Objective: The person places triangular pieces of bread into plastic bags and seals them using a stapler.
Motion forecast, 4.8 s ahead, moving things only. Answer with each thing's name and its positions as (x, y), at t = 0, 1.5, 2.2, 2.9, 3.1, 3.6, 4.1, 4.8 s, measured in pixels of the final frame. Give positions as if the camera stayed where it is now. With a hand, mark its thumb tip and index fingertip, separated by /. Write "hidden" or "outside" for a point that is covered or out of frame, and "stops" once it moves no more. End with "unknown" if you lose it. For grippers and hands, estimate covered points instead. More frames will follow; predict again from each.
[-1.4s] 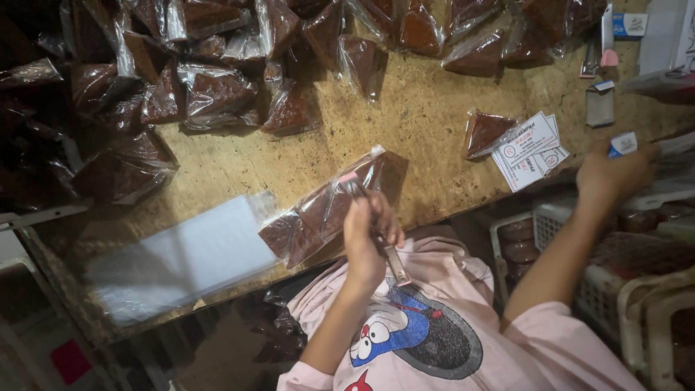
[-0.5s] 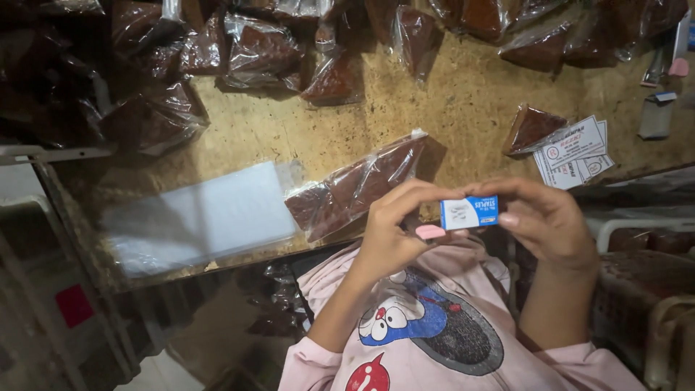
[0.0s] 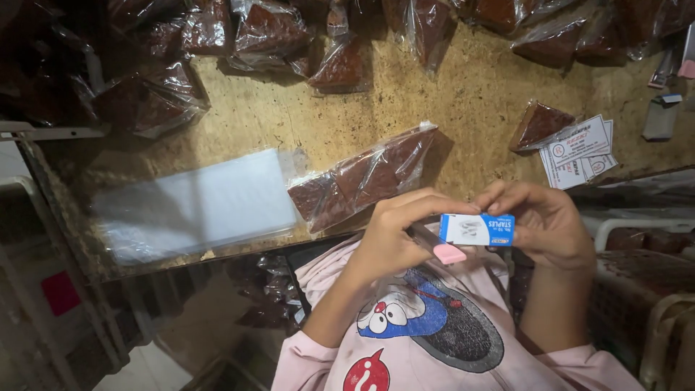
pink-tipped metal stapler: (445, 250) (420, 208) (421, 197) (413, 210) (410, 222) (414, 218) stops
blue and white staple box: (478, 229) (670, 154) (658, 139) (647, 144) (647, 145) (654, 146) (645, 141) (645, 141)
left hand: (464, 240)/(472, 211) (439, 187)/(426, 173) (424, 190)/(434, 190) (406, 217)/(422, 220) (412, 227)/(403, 175) (416, 225)/(404, 175) (416, 226)/(403, 176) (423, 223)/(389, 168)
right hand: (509, 236)/(496, 215) (670, 173)/(676, 170) (636, 155)/(642, 136) (636, 152)/(645, 134) (631, 154)/(649, 140) (639, 150)/(654, 145) (676, 143)/(682, 140) (429, 189)/(432, 172)

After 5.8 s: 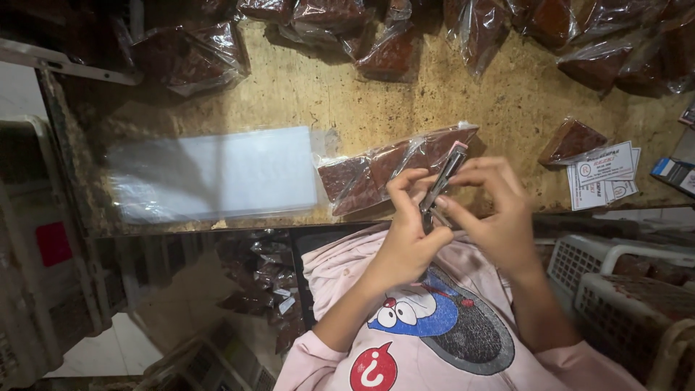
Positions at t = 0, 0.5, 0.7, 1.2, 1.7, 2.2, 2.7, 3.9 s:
pink-tipped metal stapler: (437, 193) (443, 192) (448, 191) (447, 203) (465, 205) (539, 153) (656, 211) (481, 149)
long filled bag of bread: (386, 172) (386, 172) (386, 172) (386, 172) (386, 172) (442, 152) (472, 225) (222, 256)
left hand: (443, 232)/(424, 175) (446, 242)/(429, 185) (445, 242)/(436, 185) (422, 183)/(426, 165) (417, 175)/(440, 167) (458, 198)/(424, 124) (477, 253)/(451, 195) (244, 265)/(190, 259)
right hand: (442, 197)/(454, 182) (456, 205)/(488, 129) (470, 180)/(470, 152) (464, 188)/(484, 143) (441, 222)/(459, 195) (527, 171)/(554, 154) outside/(683, 192) (464, 143)/(491, 134)

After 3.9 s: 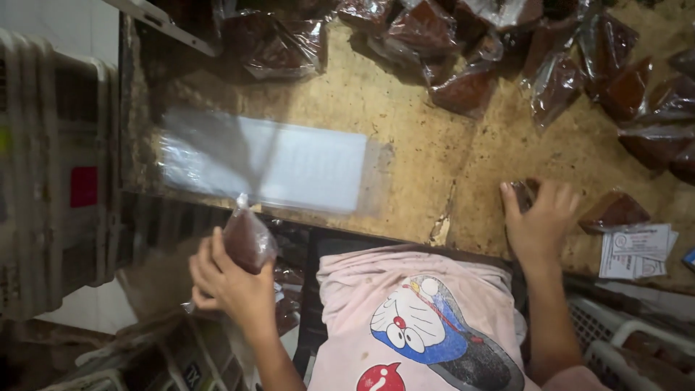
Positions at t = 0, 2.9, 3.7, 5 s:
pink-tipped metal stapler: (523, 195) (579, 194) stops
clear plastic bag: (271, 163) (271, 163) (271, 163) (294, 151)
left hand: (268, 252)/(222, 235) (533, 56)/(557, 16) (391, 178)/(360, 170) (414, 174)/(408, 176)
right hand: (507, 186)/(535, 183) outside (545, 177)/(569, 156) (518, 104)/(507, 34)

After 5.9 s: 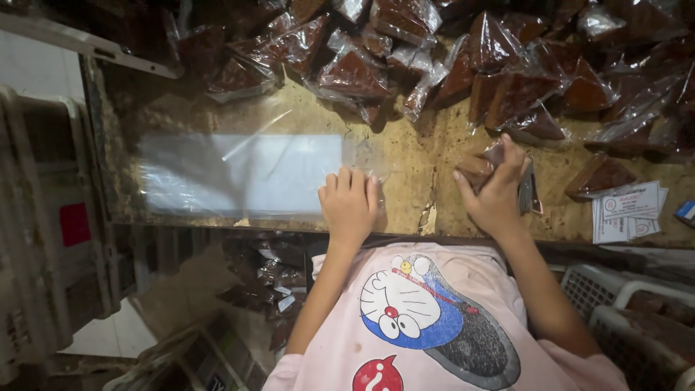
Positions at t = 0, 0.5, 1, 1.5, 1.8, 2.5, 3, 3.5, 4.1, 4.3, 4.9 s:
clear plastic bag: (277, 163) (285, 158) (283, 160) (285, 160) (286, 161) (282, 160) (266, 177) (273, 175) (268, 181) stops
wrapped triangular bread piece: (481, 165) (478, 169) (475, 171) (476, 170) (476, 171) (461, 177) (376, 202) (369, 188) (367, 212) stops
wrapped triangular bread piece: (352, 72) (352, 72) (352, 72) (352, 72) (352, 72) (352, 72) (352, 72) (352, 72) (357, 88) (367, 124) (413, 172)
wrapped triangular bread piece: (519, 96) (519, 96) (519, 96) (519, 96) (519, 96) (519, 96) (519, 96) (519, 96) (479, 148) (468, 160) (423, 202)
wrapped triangular bread piece: (538, 126) (538, 126) (538, 126) (538, 126) (538, 126) (538, 126) (538, 126) (538, 126) (539, 138) (539, 142) (523, 150)
left hand: (375, 180)/(364, 187) (386, 191)/(367, 191) (384, 193)/(368, 193) (384, 192)/(368, 195) (384, 191)/(368, 193) (376, 203)/(367, 189) (370, 210)/(369, 206) (405, 214)/(394, 209) (350, 89)/(344, 74) (339, 130)/(340, 108) (420, 191)/(373, 148)
right hand: (457, 175)/(502, 141) (455, 174)/(495, 143) (452, 175)/(494, 143) (452, 174)/(494, 143) (453, 175)/(496, 143) (443, 188)/(485, 145) (402, 192)/(397, 174) (401, 201)/(398, 194) (457, 145)/(494, 124) (441, 161)/(472, 121) (420, 189)/(477, 118)

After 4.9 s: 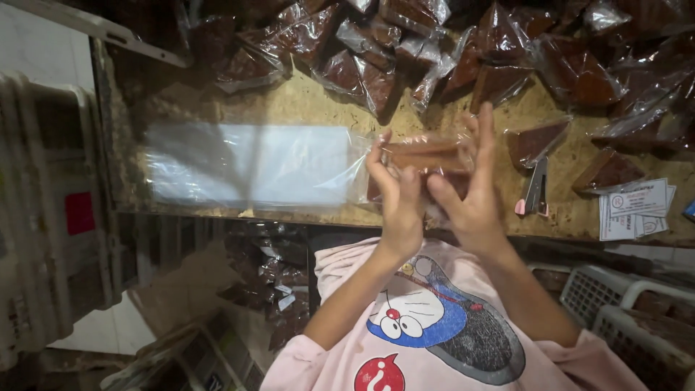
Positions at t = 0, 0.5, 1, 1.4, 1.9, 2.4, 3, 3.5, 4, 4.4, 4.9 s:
clear plastic bag: (277, 163) (287, 155) (308, 145) (341, 114) (335, 116) (345, 117) (346, 129) (341, 134) stops
wrapped triangular bread piece: (375, 187) (376, 158) (355, 138) (340, 123) (345, 134) (352, 129) (352, 140) (345, 138) (328, 138) stops
wrapped triangular bread piece: (426, 155) (439, 198) (409, 183) (356, 142) hidden hidden hidden hidden hidden hidden hidden
wrapped triangular bread piece: (437, 182) (444, 211) (411, 197) hidden hidden hidden hidden hidden hidden hidden hidden
wrapped triangular bread piece: (534, 143) (534, 143) (534, 143) (534, 143) (528, 110) (482, 141) (414, 198) (393, 176) hidden hidden hidden
wrapped triangular bread piece: (500, 85) (500, 85) (500, 85) (500, 85) (542, 76) (500, 126) hidden hidden hidden hidden hidden
wrapped triangular bread piece: hidden hidden hidden hidden hidden hidden hidden hidden hidden (475, 109) (450, 152)
left hand: (433, 171)/(385, 130) (401, 181)/(391, 140) (398, 212)/(396, 147) (350, 168)/(361, 155) (363, 184)/(375, 130) (391, 173)/(381, 123) (400, 200)/(398, 197) (431, 203)/(428, 199) (380, 112)/(383, 82) (384, 101)/(382, 89) (410, 147)/(404, 126)
right hand: (432, 172)/(492, 100) (446, 225)/(439, 194) (420, 200)/(411, 178) (400, 204)/(392, 196) (517, 83)/(536, 64) (452, 144)/(510, 101) (414, 211)/(407, 191) (412, 193)/(413, 170) (427, 94)/(417, 72) (482, 110)/(483, 98) (444, 174)/(481, 116)

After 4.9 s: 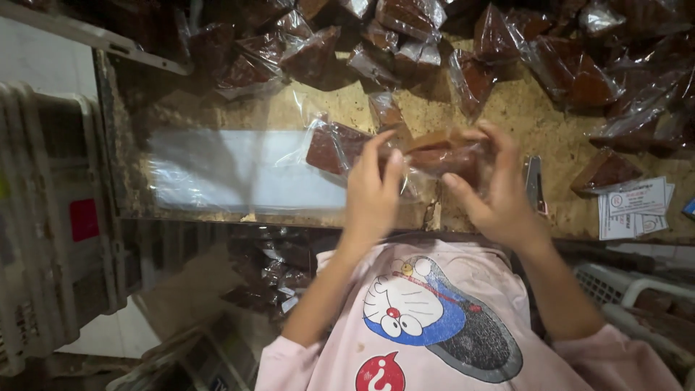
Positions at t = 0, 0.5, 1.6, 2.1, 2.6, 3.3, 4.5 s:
clear plastic bag: (335, 143) (341, 143) (335, 141) (344, 145) (344, 145) (350, 143) (313, 121)
wrapped triangular bread piece: (329, 147) (327, 139) (305, 117) (307, 122) (307, 122) (311, 123) (290, 108)
wrapped triangular bread piece: (386, 112) (386, 112) (386, 112) (386, 112) (386, 112) (386, 112) (407, 128)
wrapped triangular bread piece: (445, 159) (432, 180) (359, 167) (368, 160) (368, 160) (378, 154) hidden
wrapped triangular bread piece: (471, 83) (471, 83) (471, 83) (471, 83) (471, 83) (471, 83) (464, 121)
white printed paper label: (635, 198) (635, 198) (635, 198) (644, 195) (694, 195) (402, 179) (338, 144)
left hand: (404, 155)/(399, 134) (425, 201)/(413, 164) (370, 188)/(378, 207) unknown
right hand: (439, 180)/(473, 123) (419, 199)/(440, 155) (643, 210)/(690, 203) (642, 201)/(668, 193) outside (422, 199)/(426, 190) (486, 106)/(467, 91)

